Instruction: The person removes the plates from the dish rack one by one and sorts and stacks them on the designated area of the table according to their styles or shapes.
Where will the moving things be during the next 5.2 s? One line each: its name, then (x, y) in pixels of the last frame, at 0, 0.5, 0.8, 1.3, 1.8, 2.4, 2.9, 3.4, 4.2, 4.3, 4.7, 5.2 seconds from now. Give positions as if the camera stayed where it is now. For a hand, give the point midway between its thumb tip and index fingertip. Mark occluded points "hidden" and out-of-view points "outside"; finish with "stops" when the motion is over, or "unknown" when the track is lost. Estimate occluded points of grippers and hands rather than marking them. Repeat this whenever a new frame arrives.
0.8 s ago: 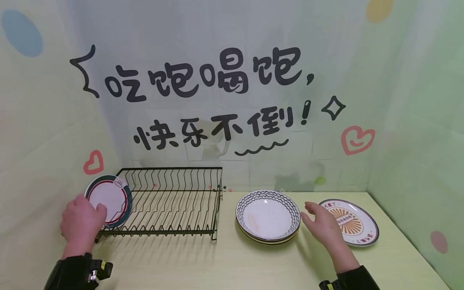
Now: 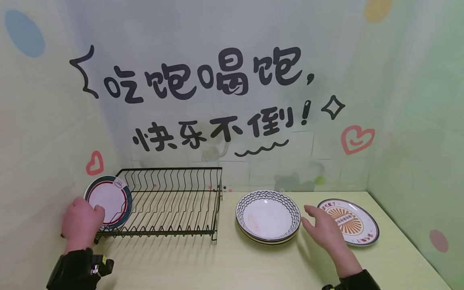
white plate with teal rim and red ring: (108, 203) (108, 203) (108, 203) (108, 204) (107, 203) (99, 195) (99, 185) (106, 182) (125, 170) (127, 170) (137, 170) (153, 172)
left hand: (94, 205) (92, 206) (91, 206) (89, 206) (89, 205) (79, 200) (76, 190) (80, 188) (98, 179) (100, 178) (109, 179) (123, 180)

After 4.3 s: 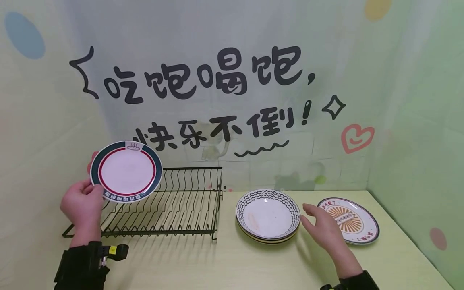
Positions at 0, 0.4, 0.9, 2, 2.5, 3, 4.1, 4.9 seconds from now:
white plate with teal rim and red ring: (126, 172) (136, 171) (151, 173) (180, 184) (192, 187) (208, 193) (234, 208) (242, 209)
left hand: (99, 180) (107, 180) (122, 181) (148, 188) (160, 190) (174, 196) (199, 206) (207, 208)
right hand: (297, 208) (295, 208) (294, 207) (286, 203) (280, 204) (272, 205) (259, 209) (266, 207)

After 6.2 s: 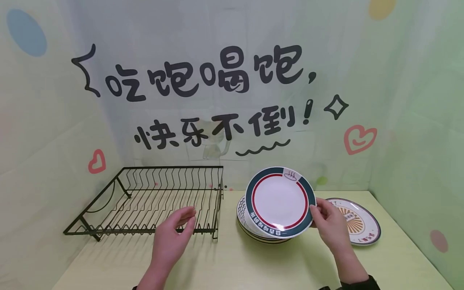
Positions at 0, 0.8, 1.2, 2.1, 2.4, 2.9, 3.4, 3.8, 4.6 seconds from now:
white plate with teal rim and red ring: (281, 202) (302, 204) (312, 202) (334, 205) (339, 206) (345, 209) (349, 213) (350, 217) hidden
left hand: (193, 211) (176, 211) (171, 209) (160, 209) (159, 210) (154, 210) stops
right hand: (303, 201) (324, 205) (333, 205) (356, 211) (361, 212) (368, 217) (370, 222) (371, 226) unknown

